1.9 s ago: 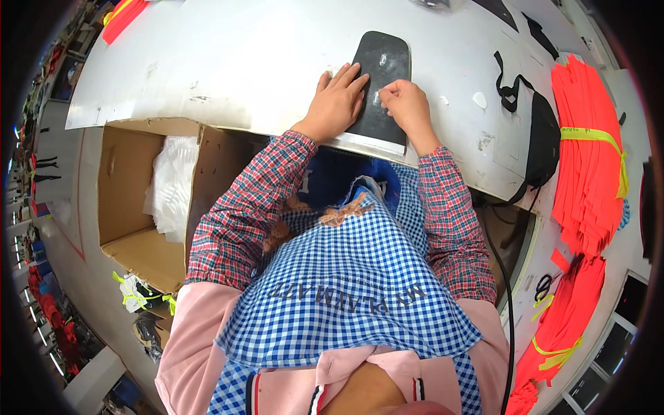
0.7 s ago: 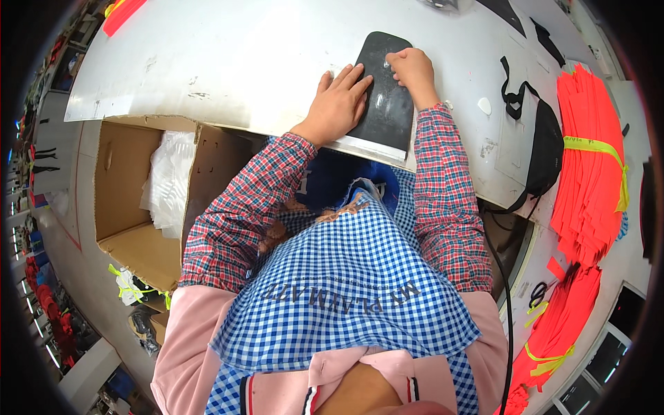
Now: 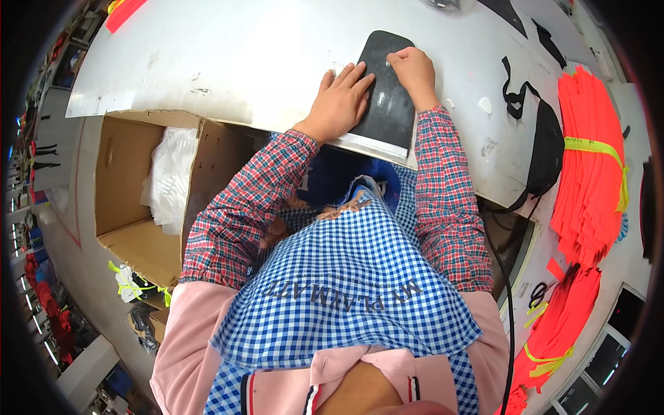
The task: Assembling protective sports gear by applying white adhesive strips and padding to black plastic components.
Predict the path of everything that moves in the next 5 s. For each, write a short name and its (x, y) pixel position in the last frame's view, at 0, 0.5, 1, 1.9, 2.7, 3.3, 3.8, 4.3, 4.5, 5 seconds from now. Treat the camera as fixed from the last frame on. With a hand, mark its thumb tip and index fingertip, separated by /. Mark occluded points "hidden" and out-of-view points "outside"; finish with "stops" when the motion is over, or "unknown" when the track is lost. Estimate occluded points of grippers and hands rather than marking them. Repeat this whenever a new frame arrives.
black plastic template with two slots: (383, 88) (383, 88) (394, 87) (393, 120) (404, 113) (404, 108) (407, 104) (406, 109) (400, 111) (389, 95)
small white chalk piece: (388, 63) (403, 69) (397, 88) (406, 122) (416, 120) (414, 118) (415, 116) (414, 120) (411, 120) (399, 91)
translucent patterned sheet: hidden hidden (372, 69) (383, 91) (376, 84) (100, 148) (178, 176) (173, 183) stops
right hand: (388, 56)/(395, 60) (404, 69)/(408, 71) (403, 88)/(403, 90) (412, 126)/(403, 124) (422, 123)/(413, 119) (420, 123)/(410, 116) (419, 119)/(409, 112) (418, 122)/(408, 114) (418, 121)/(409, 115) (403, 92)/(401, 93)

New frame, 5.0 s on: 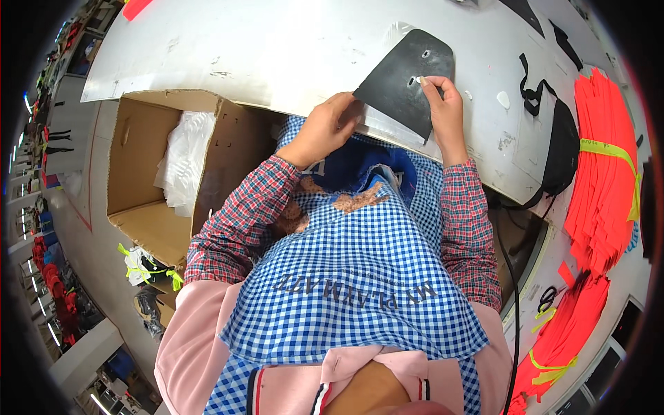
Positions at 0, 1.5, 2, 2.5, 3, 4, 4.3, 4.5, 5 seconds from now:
small white chalk piece: (419, 80) (418, 85) (419, 87) (420, 90) (413, 91) (400, 86) (401, 84) (397, 95) (413, 51)
right hand: (423, 80)/(420, 82) (421, 86)/(424, 87) (422, 89)/(425, 92) (420, 91)/(424, 97) (415, 92)/(419, 93) (401, 83)/(406, 86) (401, 80)/(407, 86) (398, 85)/(404, 91) (412, 46)/(414, 53)

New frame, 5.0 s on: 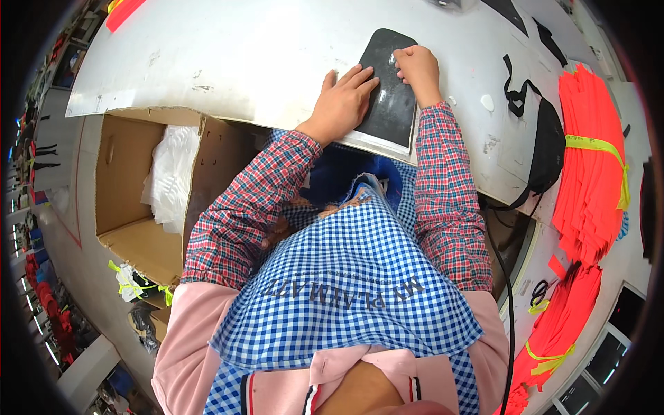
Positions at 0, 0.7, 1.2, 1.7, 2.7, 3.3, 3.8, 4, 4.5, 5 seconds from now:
black plastic template with two slots: (388, 87) (388, 87) (388, 80) (390, 85) (387, 78) (389, 89) (410, 85) (405, 90) stops
small white chalk piece: (395, 57) (398, 57) (407, 68) (407, 76) (410, 69) (406, 83) (431, 84) (425, 88) stops
translucent patterned sheet: hidden hidden hidden (373, 129) (303, 87) (173, 178) stops
white paper sheet: hidden hidden hidden hidden hidden (350, 107) (350, 107) (364, 94) (363, 91) (282, 45)
left hand: (365, 96)/(376, 79) (365, 96)/(375, 80) (365, 96)/(375, 80) (341, 89)/(347, 76) (280, 58)/(279, 55) (147, 172)/(134, 168) (355, 141)/(360, 122) (355, 138)/(362, 123) (348, 129)/(355, 120) (261, 69)/(262, 71)
right hand: (394, 52)/(396, 59) (397, 58)/(403, 63) (407, 69)/(413, 71) (406, 76)/(405, 80) (412, 71)/(406, 69) (409, 83)/(405, 84) (434, 85)/(429, 85) (430, 88)/(424, 87) stops

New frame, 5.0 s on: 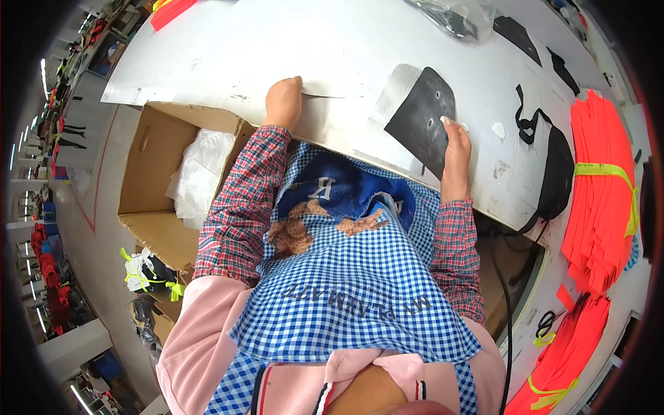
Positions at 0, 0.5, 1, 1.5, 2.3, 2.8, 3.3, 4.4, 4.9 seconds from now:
black plastic template with two slots: (424, 118) (412, 122) (407, 118) stops
small white chalk piece: (444, 119) (430, 116) (428, 117) (430, 125) (429, 125) (429, 126) (405, 124) (412, 104) (413, 97)
left hand: (295, 87)/(296, 89) (352, 103)/(352, 84) (378, 157)/(382, 131) (374, 161)/(381, 134) (380, 153)/(379, 124) (388, 119)/(399, 102) stops
right hand: (447, 120)/(441, 120) (432, 117)/(430, 119) (428, 118)/(431, 121) (430, 126)/(434, 125) (430, 126)/(433, 127) (430, 126)/(433, 128) (407, 123)/(409, 126) (413, 101)/(415, 107) (412, 87)/(416, 95)

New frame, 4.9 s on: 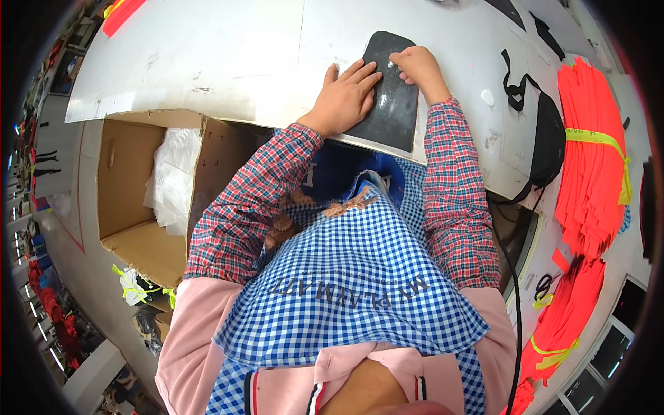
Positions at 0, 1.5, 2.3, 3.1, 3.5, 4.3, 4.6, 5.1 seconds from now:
black plastic template with two slots: (387, 91) (431, 78) (412, 110) (409, 106) (409, 106) (411, 105) (405, 106) (427, 109)
small white chalk piece: (391, 64) (444, 80) hidden (422, 109) (422, 109) (423, 113) (419, 113) (445, 115)
translucent patterned sheet: hidden (387, 82) (386, 86) (375, 86) (207, 55) (177, 182) stops
left hand: (370, 93)/(379, 73) (360, 97)/(363, 80) (362, 103)/(363, 102) (354, 107)/(363, 100) (145, 92)/(145, 80) (173, 133)/(173, 128) (348, 147)/(342, 107) (353, 137)/(362, 112)
right hand: (389, 54)/(394, 62) (445, 82)/(442, 82) (425, 114)/(416, 115) (427, 113)/(413, 105) (426, 113)/(413, 105) (427, 114)/(415, 109) (424, 116)/(410, 108) (448, 116)/(440, 113)

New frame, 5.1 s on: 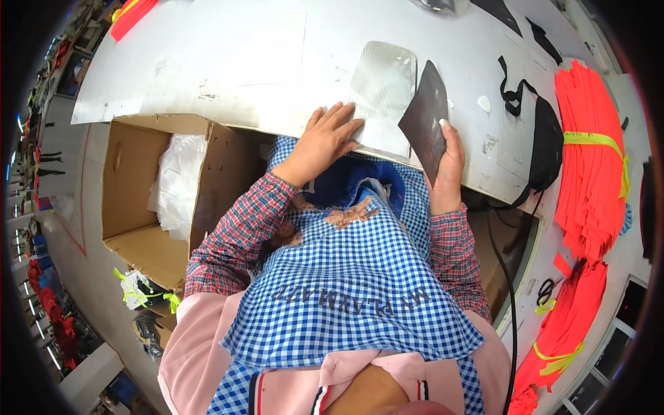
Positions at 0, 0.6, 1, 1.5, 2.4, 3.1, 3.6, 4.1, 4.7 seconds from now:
black plastic template with two slots: (425, 116) (396, 101) (385, 98) stops
small white chalk piece: (443, 122) (411, 97) (408, 93) (407, 92) (408, 94) (409, 92) (410, 91) (409, 92) (385, 105)
left hand: (354, 145)/(362, 120) (350, 116)/(350, 103) (346, 120)/(342, 111) (344, 123)/(338, 108) (361, 135)/(357, 104) (359, 119)/(355, 90) (365, 98)/(361, 73) (373, 101)/(377, 79) (373, 99)/(379, 82)
right hand: (445, 123)/(438, 120) (415, 98)/(413, 100) (408, 93)/(410, 98) (407, 93)/(411, 94) (408, 95)/(412, 96) (410, 92)/(412, 93) (409, 91)/(413, 91) (409, 92)/(413, 92) (387, 106)/(389, 110)

